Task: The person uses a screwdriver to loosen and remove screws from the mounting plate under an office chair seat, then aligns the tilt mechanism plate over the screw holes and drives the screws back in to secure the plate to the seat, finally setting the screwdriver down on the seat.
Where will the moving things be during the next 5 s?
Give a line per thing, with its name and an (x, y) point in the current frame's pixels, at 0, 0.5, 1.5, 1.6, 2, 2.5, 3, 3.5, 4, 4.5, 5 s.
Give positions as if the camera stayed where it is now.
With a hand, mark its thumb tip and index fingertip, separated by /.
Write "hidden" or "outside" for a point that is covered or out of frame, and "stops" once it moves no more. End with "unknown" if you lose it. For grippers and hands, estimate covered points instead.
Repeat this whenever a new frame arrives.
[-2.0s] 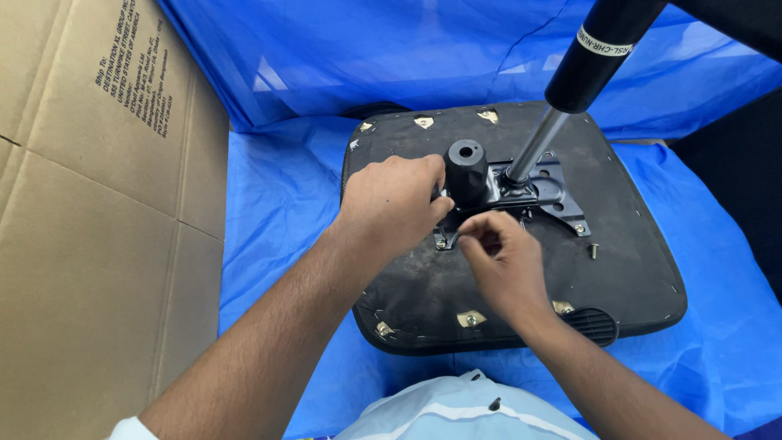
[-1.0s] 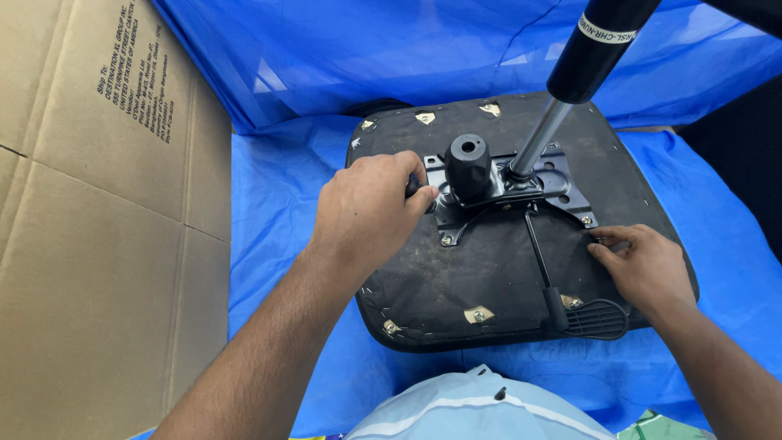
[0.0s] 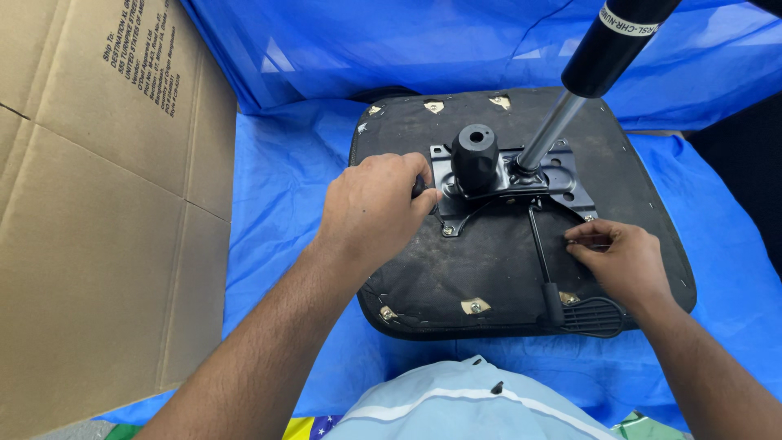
screwdriver with red and black handle: (418, 186) (414, 184) (428, 188) (429, 189) (430, 189) (433, 188) (431, 185) (433, 185) (433, 181) (438, 183) (441, 191)
small silver screw: (572, 242) (576, 241) (588, 237) (588, 237) (588, 237) (588, 237) (588, 237) (588, 237) (588, 237) (587, 245) (595, 199)
left hand: (437, 195)/(421, 192) (431, 192)/(417, 189) (443, 198)/(423, 192) (444, 198)/(425, 191) (445, 200)/(423, 197) (447, 201)/(423, 197) (449, 196)/(424, 192) (448, 197)/(427, 192) (449, 194)/(424, 189) (456, 195)/(434, 188) (456, 203)/(433, 196)
right hand: (572, 250)/(570, 236) (540, 223)/(542, 212) (456, 247)/(453, 233) (454, 245)/(452, 234) (450, 242)/(450, 235) (448, 243)/(446, 233) (569, 192)/(569, 163) (545, 164)/(550, 171) (576, 164)/(575, 145) (597, 256)/(591, 238) (600, 204)/(598, 199)

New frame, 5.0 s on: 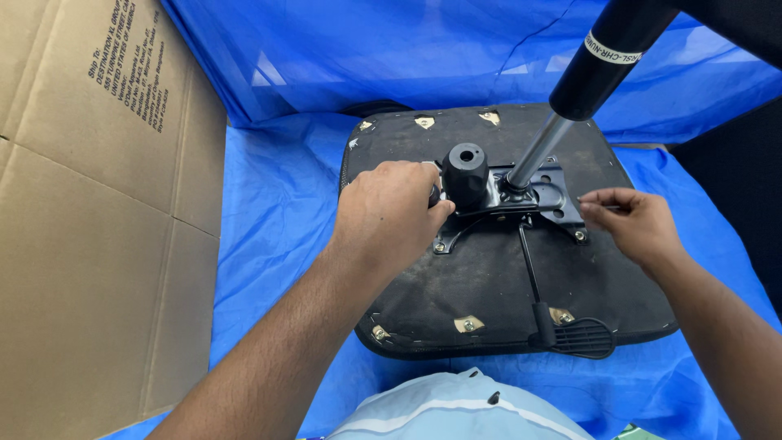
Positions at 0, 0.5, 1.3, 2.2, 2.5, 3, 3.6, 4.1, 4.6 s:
screwdriver with red and black handle: (434, 196) (429, 194) (427, 182) (507, 135) (508, 143) (590, 138) (635, 88) (610, 87) (608, 89)
small silver screw: (582, 202) (564, 157) (556, 153) (547, 151) stops
left hand: (449, 207)/(426, 200) (445, 204)/(419, 202) (443, 194)/(417, 191) (532, 147)/(498, 142) (534, 152)/(506, 145) (614, 155)/(589, 98) (469, 297)/(463, 244) stops
right hand: (586, 209)/(584, 204) (570, 155)/(568, 155) (557, 152)/(559, 152) (551, 153)/(552, 145) (563, 145)/(566, 141) (557, 190)/(561, 181) (613, 94)/(629, 81) (597, 94)/(611, 77) (594, 93)/(608, 78)

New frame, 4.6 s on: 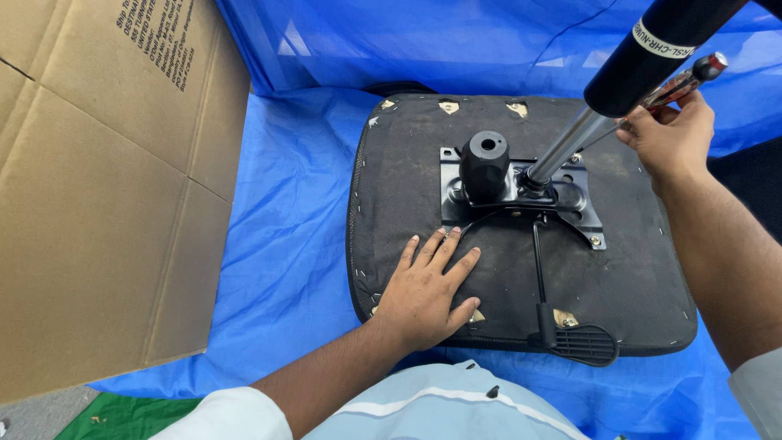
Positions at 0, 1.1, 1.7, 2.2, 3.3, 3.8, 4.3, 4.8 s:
screwdriver with red and black handle: (651, 104) (661, 109) (658, 110) (661, 109) (659, 101) (659, 102) (652, 109) (617, 128)
left hand: (474, 302)/(473, 250) (647, 111)/(617, 52) (646, 116)/(627, 58) (635, 140)/(628, 52) (495, 183)/(497, 129) (497, 184)/(498, 129) (497, 185)/(498, 133) (496, 185)/(498, 122)
right hand: (635, 107)/(653, 92) (640, 112)/(657, 102) (636, 117)/(655, 101) (636, 115)/(654, 97) (627, 104)/(653, 90) (624, 105)/(649, 94) (616, 114)/(635, 110) (625, 97)/(649, 76)

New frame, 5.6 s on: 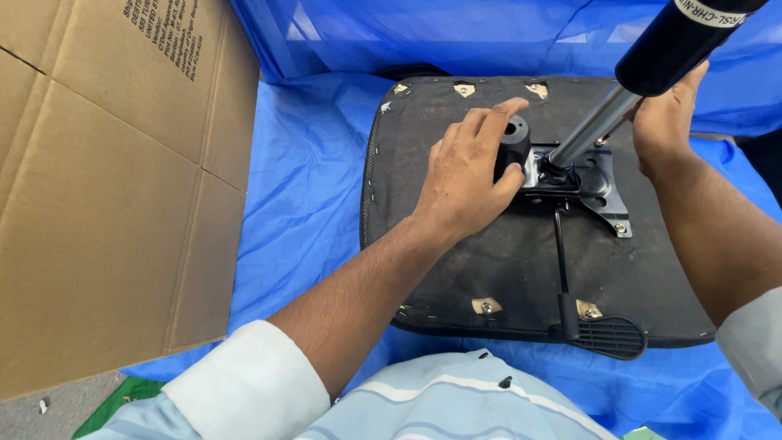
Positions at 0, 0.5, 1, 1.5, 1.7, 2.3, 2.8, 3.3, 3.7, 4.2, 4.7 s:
screwdriver with red and black handle: (634, 110) (653, 104) (629, 120) (652, 107) (656, 102) (656, 104) (655, 107) (652, 116) (662, 101) (664, 101) (652, 103)
small silver screw: (600, 142) (595, 148) (593, 150) (589, 153) (588, 154) (592, 153) (589, 162) stops
left hand: (510, 169)/(518, 100) (508, 167)/(517, 99) (520, 165)/(515, 97) (509, 165)/(505, 114) (510, 166)/(503, 116) (509, 167)/(505, 119) (499, 183)/(504, 131) (488, 189)/(501, 136) (487, 189)/(500, 144) (486, 185)/(497, 145) (592, 154)/(559, 49)
right hand: (652, 62)/(684, 38) (627, 95)/(638, 92) (663, 75)/(682, 62) (627, 99)/(644, 100) (623, 102)/(655, 85) (640, 91)/(640, 85) (612, 104)/(644, 74) (626, 110)/(627, 102) (614, 95)/(651, 63) (646, 87)/(651, 83) (632, 87)/(676, 70)

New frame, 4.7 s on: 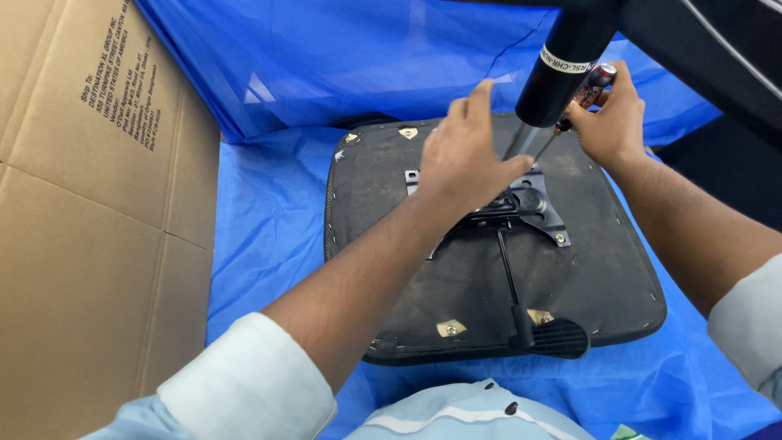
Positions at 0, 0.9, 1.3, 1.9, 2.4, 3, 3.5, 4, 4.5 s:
black chair base with gas lift column: (565, 65) (568, 54) stops
left hand: (526, 164)/(481, 79) (586, 85)/(557, 37) (562, 96)/(546, 86) (552, 94)/(563, 72) (488, 196)/(485, 137) (480, 220)/(480, 180) (482, 222)/(477, 184) (478, 219)/(475, 188) (470, 212)/(475, 187)
right hand: (555, 100)/(588, 81) (572, 101)/(589, 92) (569, 107)/(599, 87) (581, 106)/(593, 88) (553, 106)/(572, 85) (550, 105)/(575, 76) (565, 101)/(577, 86) (574, 100)/(573, 72) (560, 98)/(589, 82)

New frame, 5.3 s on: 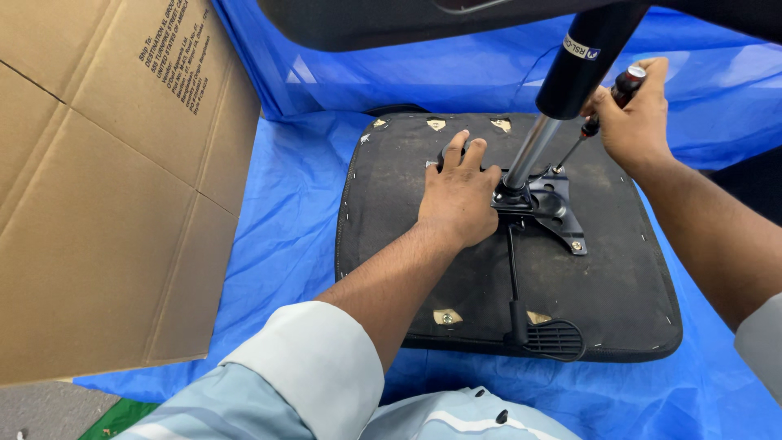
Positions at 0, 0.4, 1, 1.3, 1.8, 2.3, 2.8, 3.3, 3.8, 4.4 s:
right hand: (594, 88)/(629, 79) (594, 87)/(612, 82) (600, 89)/(618, 78) (608, 85)/(632, 72) (585, 91)/(622, 89) (591, 95)/(617, 94) (596, 92)/(598, 89) (605, 83)/(604, 79) (594, 81)/(617, 70) (604, 87)/(626, 72)

